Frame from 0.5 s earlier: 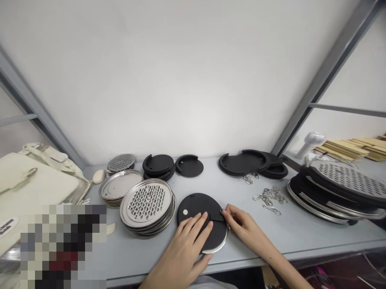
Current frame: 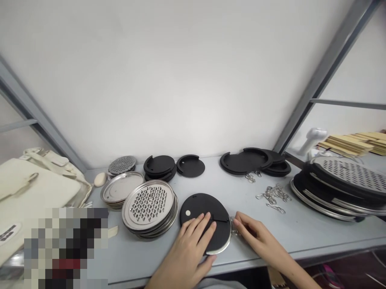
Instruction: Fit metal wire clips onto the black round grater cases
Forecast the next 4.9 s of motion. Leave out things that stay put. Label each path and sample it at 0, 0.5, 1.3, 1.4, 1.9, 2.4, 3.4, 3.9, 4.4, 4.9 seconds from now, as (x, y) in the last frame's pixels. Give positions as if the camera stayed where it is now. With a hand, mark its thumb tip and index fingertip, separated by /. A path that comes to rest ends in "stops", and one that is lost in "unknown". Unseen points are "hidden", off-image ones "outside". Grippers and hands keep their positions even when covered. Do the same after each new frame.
metal wire clip: (233, 223) (231, 216) (227, 218) (228, 218) (228, 219) (228, 217) (230, 218) (224, 213) stops
right hand: (233, 220)/(243, 233) (231, 214)/(239, 227) (229, 216)/(240, 228) (229, 216)/(239, 229) (229, 220)/(241, 231) (229, 219)/(241, 230) (231, 222)/(241, 233) (225, 215)/(234, 226) (228, 217)/(241, 229) (228, 217)/(241, 229)

